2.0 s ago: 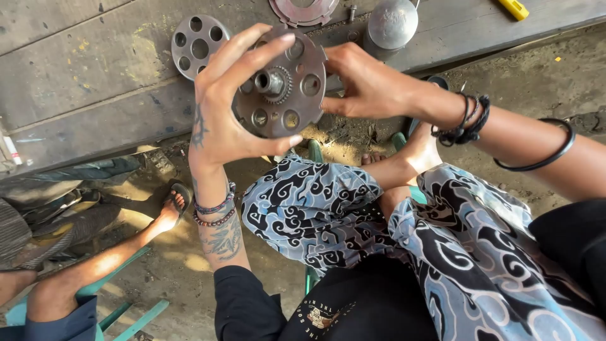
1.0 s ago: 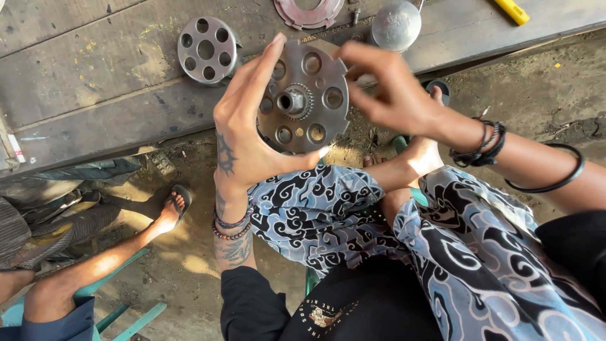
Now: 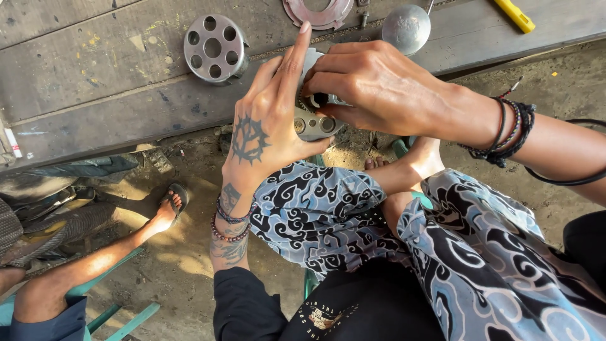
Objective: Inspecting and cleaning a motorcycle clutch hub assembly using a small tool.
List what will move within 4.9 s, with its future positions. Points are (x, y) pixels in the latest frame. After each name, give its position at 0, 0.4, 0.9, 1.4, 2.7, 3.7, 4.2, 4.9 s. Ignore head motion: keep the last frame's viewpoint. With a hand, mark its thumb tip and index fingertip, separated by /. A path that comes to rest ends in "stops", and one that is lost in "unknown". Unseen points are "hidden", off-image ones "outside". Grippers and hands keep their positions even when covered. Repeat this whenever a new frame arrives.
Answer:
round perforated steel clutch plate with central sleeve: (312, 98) (312, 96) (284, 103) (326, 128) (355, 92) (356, 81) (393, 102) (300, 53)
threaded steel shaft with gear: (317, 98) (319, 94) (362, 73) (375, 143) (376, 70) (372, 35) (488, 41) (291, 55)
left hand: (328, 139)/(302, 33) (330, 141)/(306, 34) (287, 140)/(259, 53) (286, 166)/(335, 86) (277, 155)/(365, 61) (296, 145)/(365, 49) (381, 124)/(354, 115) (288, 62)/(288, 50)
right hand: (320, 113)/(312, 93) (320, 103)/(311, 85) (380, 96)/(371, 45) (387, 169)/(378, 137) (449, 78)/(417, 5) (406, 155)/outside (401, 129)/outside (366, 68)/outside

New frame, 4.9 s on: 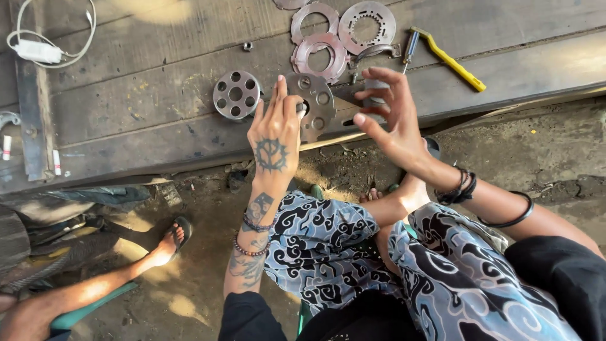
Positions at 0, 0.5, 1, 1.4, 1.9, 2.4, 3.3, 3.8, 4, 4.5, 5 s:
round perforated steel clutch plate with central sleeve: (307, 107) (298, 118) (303, 121) (304, 116) (301, 117) (303, 117) (301, 120) (305, 118) stops
threaded steel shaft with gear: (300, 108) (301, 116) (302, 123) (303, 118) (303, 119) (303, 120) hidden hidden hidden (311, 121) hidden
small steel nut: (247, 45) (247, 45) (274, 73) (301, 101) (292, 117) (312, 101) (294, 119) (295, 118) (296, 118) (292, 120) (288, 122)
left hand: (297, 113)/(297, 104) (284, 114)/(293, 119) (299, 128)/(300, 120) (303, 121)/(300, 111) (304, 123)/(278, 103) (306, 122)/(279, 104) (278, 146)/(274, 133) (309, 129)/(300, 130) (303, 129)/(303, 131) stops
right hand: (354, 118)/(371, 70) (285, 68)/(273, 52) unknown

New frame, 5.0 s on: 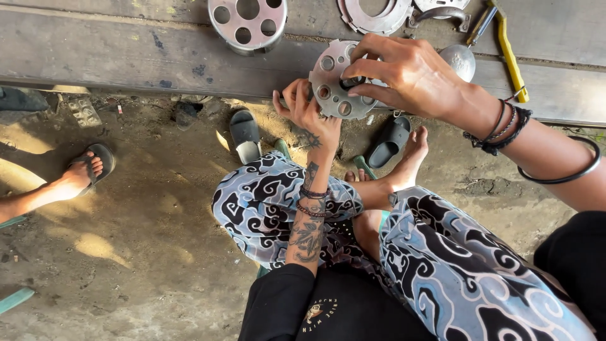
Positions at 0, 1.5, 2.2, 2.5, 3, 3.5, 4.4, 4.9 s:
left hand: (335, 88)/(332, 94) (342, 96)/(328, 91) (334, 81)/(330, 104) (342, 93)/(327, 91) (350, 104)/(328, 90) (349, 100)/(328, 90) (342, 92)/(326, 89) (348, 100)/(327, 91)
right hand: (347, 92)/(349, 77) (357, 90)/(347, 74) (359, 87)/(359, 75) (361, 89)/(347, 79) (351, 95)/(343, 74) (336, 94)/(361, 67) (342, 89)/(378, 72) (348, 97)/(377, 73)

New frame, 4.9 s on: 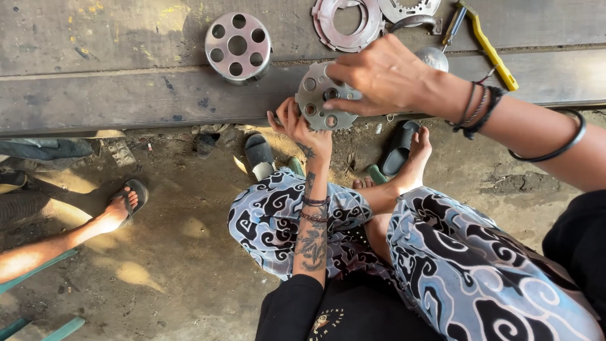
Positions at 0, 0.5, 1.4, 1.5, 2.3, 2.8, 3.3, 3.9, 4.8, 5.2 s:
round perforated steel clutch plate with central sleeve: (329, 96) (330, 95) (328, 96) (328, 95) (330, 95) (330, 96) (329, 96) (328, 96) (351, 106) (371, 120)
small steel nut: (330, 95) (332, 96) (331, 96) (330, 95) (332, 95) (331, 96) (330, 98) (330, 97) (355, 104) (380, 120)
left hand: (332, 112)/(315, 107) (323, 104)/(321, 111) (321, 103)/(320, 110) (320, 104)/(319, 111) (324, 104)/(319, 110) (327, 106)/(320, 110) (323, 104)/(319, 109) (328, 103)/(312, 94) (320, 131)/(326, 115) (342, 151)/(324, 127)
right hand: (329, 109)/(351, 84) (341, 103)/(322, 86) (339, 96)/(317, 84) (331, 100)/(321, 87) (332, 97)/(327, 84) (331, 94)/(335, 73) (336, 103)/(323, 87) (332, 93)/(340, 81) (363, 111)/(354, 92) (389, 134)/(380, 109)

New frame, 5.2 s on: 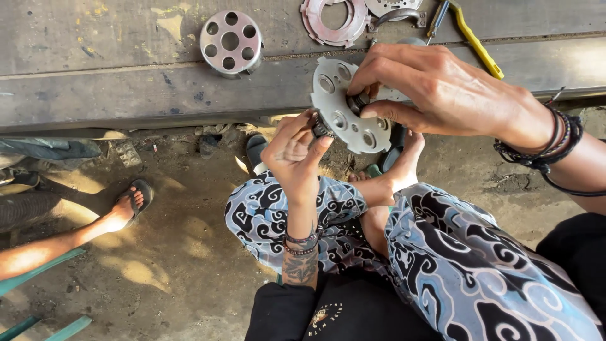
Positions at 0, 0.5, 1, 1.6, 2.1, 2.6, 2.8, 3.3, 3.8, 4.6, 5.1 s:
round perforated steel clutch plate with central sleeve: (352, 105) (393, 138) (441, 195) (423, 239) (393, 234) (393, 213) (395, 212) (364, 217) (374, 202) (384, 193) (388, 170)
threaded steel shaft with gear: (321, 126) (358, 164) (413, 223) (373, 244) (355, 233) (353, 216) (355, 215) (324, 202) (333, 195) (344, 191) hidden
small steel nut: (358, 102) hidden hidden (447, 246) (425, 246) (424, 222) (410, 212) (405, 235) (418, 217) (410, 199) (414, 196)
left hand: (328, 138)/(312, 116) (362, 180)/(346, 173) (446, 231)/(416, 189) (406, 265)/(375, 218) (390, 251)/(359, 216) (389, 228)/(356, 202) (390, 229)/(356, 203) (322, 178)/(337, 202) (348, 190)/(341, 189) (379, 209)/(349, 182) (361, 195)/(344, 165)
right hand: (366, 115)/(357, 92) (399, 144)/(381, 125) (446, 200)/(418, 171) (450, 263)/(441, 225) (451, 273)/(427, 258) (475, 288)/(460, 262) (495, 298)/(443, 262) (456, 284)/(435, 261) (479, 285)/(454, 261) (412, 238)/(409, 208) (413, 222)/(409, 215)

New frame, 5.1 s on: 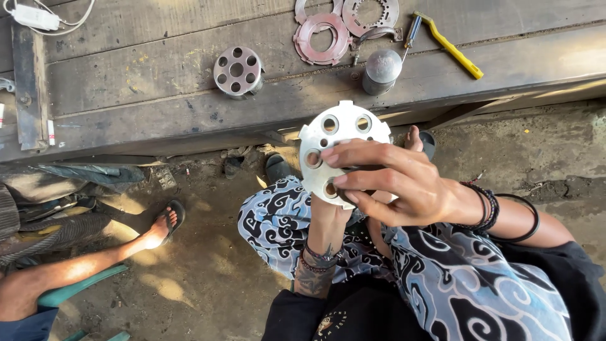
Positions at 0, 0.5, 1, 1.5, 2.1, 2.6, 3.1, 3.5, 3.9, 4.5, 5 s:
round perforated steel clutch plate with central sleeve: (345, 154) (348, 157) (340, 164) (333, 154) (366, 132) (353, 147) (353, 150) (357, 148) (320, 143) (342, 168) (330, 180)
threaded steel shaft with gear: hidden hidden hidden (341, 153) (338, 157) (334, 162) (341, 157) (346, 153) (336, 141) hidden hidden
small steel nut: (354, 168) (356, 165) (359, 161) hidden hidden hidden hidden hidden (383, 111) (366, 150) (352, 182)
left hand: (318, 175)/(311, 155) (301, 165)/(302, 154) (292, 169)/(297, 159) (305, 153)/(314, 141) (299, 150)/(313, 138) (354, 171)/(337, 151) (368, 166)/(359, 143) (384, 195)/(363, 108) (321, 158)/(331, 127) (310, 177)/(348, 142) (321, 215)/(332, 147)
right hand: (350, 188)/(342, 179) (355, 172)/(337, 156) (364, 173)/(352, 158) (437, 123)/(409, 135) (396, 126)/(391, 145) (382, 143)/(397, 169) (383, 145)/(395, 174) (369, 137)/(393, 157) (389, 116)/(352, 110) (370, 168)/(334, 168) (368, 200)/(357, 181)

